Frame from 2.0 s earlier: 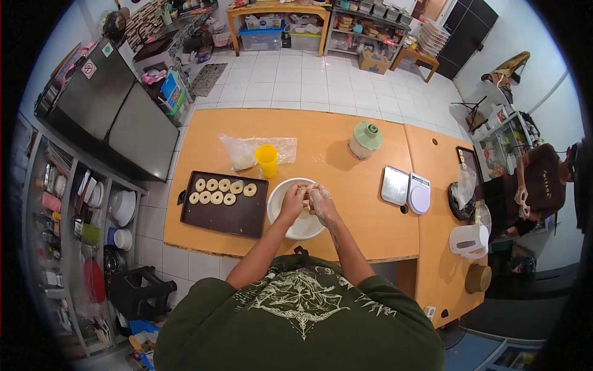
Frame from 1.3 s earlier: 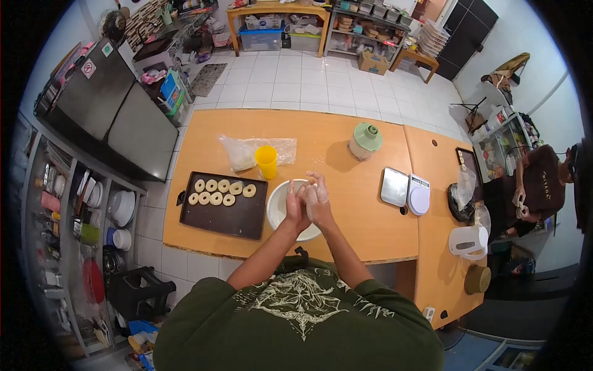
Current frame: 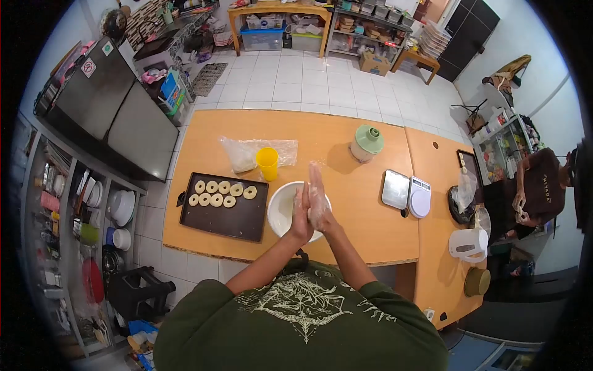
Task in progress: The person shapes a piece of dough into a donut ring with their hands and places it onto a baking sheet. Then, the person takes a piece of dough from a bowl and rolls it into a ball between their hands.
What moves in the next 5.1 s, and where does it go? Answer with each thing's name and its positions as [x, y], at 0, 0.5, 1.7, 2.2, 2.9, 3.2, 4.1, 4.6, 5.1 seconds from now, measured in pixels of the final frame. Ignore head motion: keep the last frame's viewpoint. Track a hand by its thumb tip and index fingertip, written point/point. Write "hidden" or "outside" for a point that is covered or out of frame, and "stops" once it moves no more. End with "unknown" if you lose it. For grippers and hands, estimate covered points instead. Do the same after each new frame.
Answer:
left hand: [295, 187]/[306, 179] [277, 174]/[303, 171] [279, 180]/[303, 172] [281, 185]/[304, 179] [290, 189]/[324, 191] [278, 178]/[317, 182] [277, 182]/[316, 175] [275, 179]/[316, 177] [276, 179]/[311, 172]
right hand: [311, 188]/[314, 164] [296, 211]/[298, 178] [300, 188]/[304, 172] [292, 200]/[292, 184] [292, 200]/[305, 177] [291, 207]/[299, 184] [286, 214]/[294, 185] [297, 197]/[296, 168] [303, 182]/[312, 161]

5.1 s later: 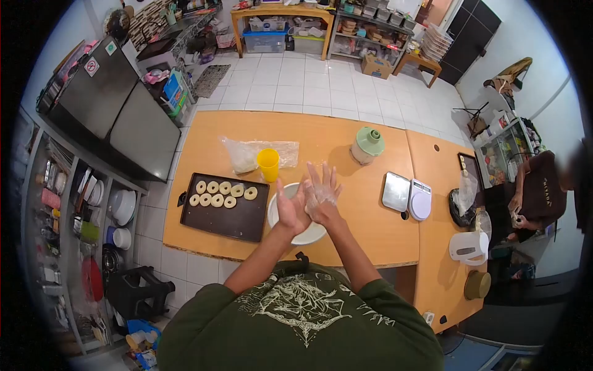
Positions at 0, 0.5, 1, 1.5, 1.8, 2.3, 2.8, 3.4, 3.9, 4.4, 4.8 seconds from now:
small pale dough ball: hidden hidden hidden hidden hidden hidden hidden [294, 207] [298, 208] [302, 209] [306, 210]
left hand: [276, 179]/[312, 173] [281, 188]/[320, 180] [281, 184]/[312, 169] [272, 177]/[306, 168] [287, 185]/[309, 174] [272, 180]/[300, 173] [270, 176]/[299, 172] [270, 176]/[310, 167] [274, 181]/[306, 173] [285, 184]/[317, 173] [282, 180]/[323, 175]
right hand: [304, 183]/[312, 163] [284, 194]/[302, 162] [281, 202]/[291, 169] [292, 198]/[302, 174] [287, 193]/[293, 172] [282, 201]/[287, 177] [283, 207]/[287, 181] [306, 174]/[316, 146] [303, 178]/[313, 154] [291, 198]/[301, 164] [306, 178]/[312, 146]

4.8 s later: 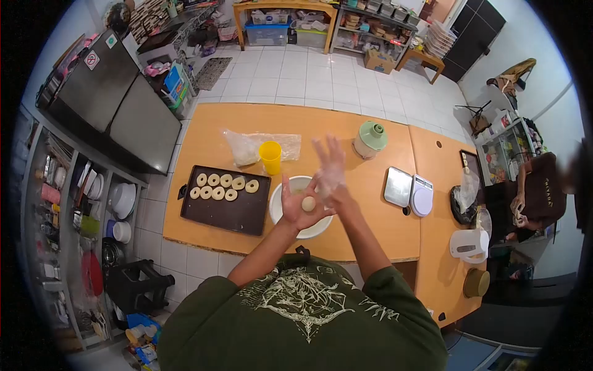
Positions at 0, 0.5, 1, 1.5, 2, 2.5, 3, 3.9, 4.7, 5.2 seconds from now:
left hand: [285, 173]/[326, 168] [294, 180]/[316, 168] [293, 175]/[322, 164] [324, 206]/[319, 160] [321, 199]/[317, 163] [304, 179]/[317, 165] [300, 177]/[320, 165] [302, 195]/[310, 160] [290, 171]/[301, 148] [288, 169]/[298, 148]
right hand: [310, 171]/[316, 139] [314, 174]/[318, 150] [305, 176]/[310, 151] [353, 173]/[320, 151] [344, 173]/[317, 159] [318, 172]/[318, 152] [310, 169]/[314, 151] [339, 165]/[327, 151] [326, 174]/[320, 158] [324, 175]/[314, 161]

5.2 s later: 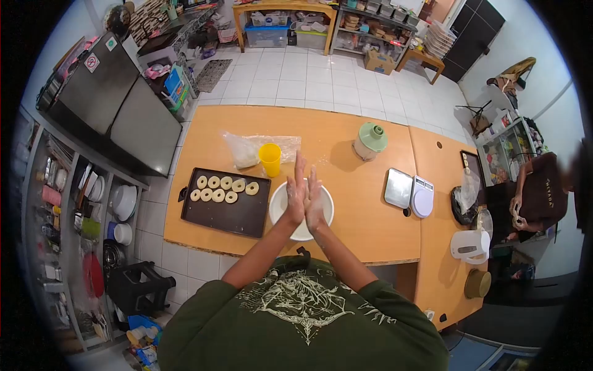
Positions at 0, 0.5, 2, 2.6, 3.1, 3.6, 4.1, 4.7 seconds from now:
left hand: [286, 172]/[297, 151] [288, 169]/[299, 154] [300, 178]/[311, 168] [283, 176]/[298, 167] [310, 195]/[310, 171] [308, 195]/[306, 172] [298, 181]/[293, 170] [295, 179]/[301, 163]
right hand: [323, 178]/[314, 164] [316, 179]/[309, 168] [323, 176]/[325, 168] [315, 183]/[312, 175] [330, 174]/[317, 170] [331, 176]/[318, 167] [314, 180]/[305, 170] [324, 179]/[309, 173]

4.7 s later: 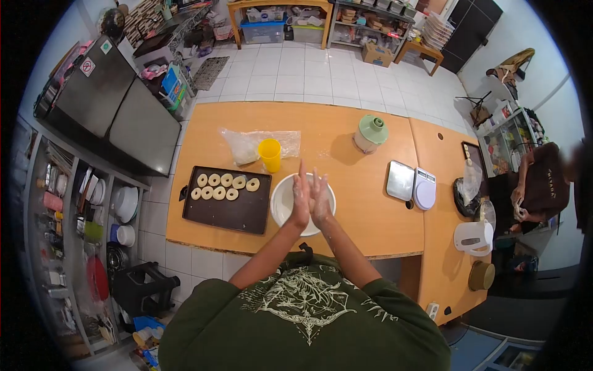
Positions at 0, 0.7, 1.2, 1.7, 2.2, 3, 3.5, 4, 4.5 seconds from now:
small pale dough ball: [303, 201] [304, 203] [308, 205] [312, 207] [317, 209] [307, 204] [306, 203] [305, 204] [301, 205]
left hand: [295, 174]/[301, 158] [289, 171]/[297, 162] [292, 172]/[304, 168] [301, 175]/[316, 169] [305, 184]/[315, 166] [286, 165]/[304, 156] [283, 166]/[301, 153] [285, 173]/[298, 150] [271, 167]/[298, 153]
right hand: [324, 173]/[310, 167] [315, 176]/[307, 164] [313, 177]/[303, 174] [320, 174]/[311, 168] [333, 167]/[316, 164] [319, 177]/[310, 163] [316, 179]/[308, 162] [314, 176]/[306, 163] [300, 185]/[302, 165]

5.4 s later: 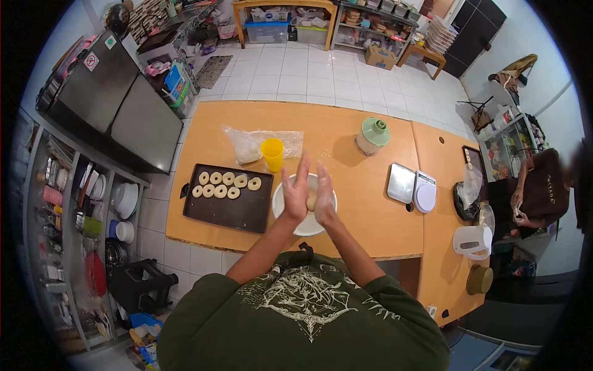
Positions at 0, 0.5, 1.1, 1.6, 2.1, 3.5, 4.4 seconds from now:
left hand: [282, 165]/[306, 150] [287, 165]/[311, 152] [282, 170]/[324, 164] [275, 169]/[301, 155] [287, 167]/[300, 149] [307, 187]/[308, 166] [274, 169]/[317, 162]
right hand: [310, 179]/[313, 164] [320, 182]/[319, 164] [323, 177]/[314, 156] [312, 181]/[309, 161] [320, 177]/[311, 162] [338, 161]/[327, 151] [340, 175]/[319, 152]

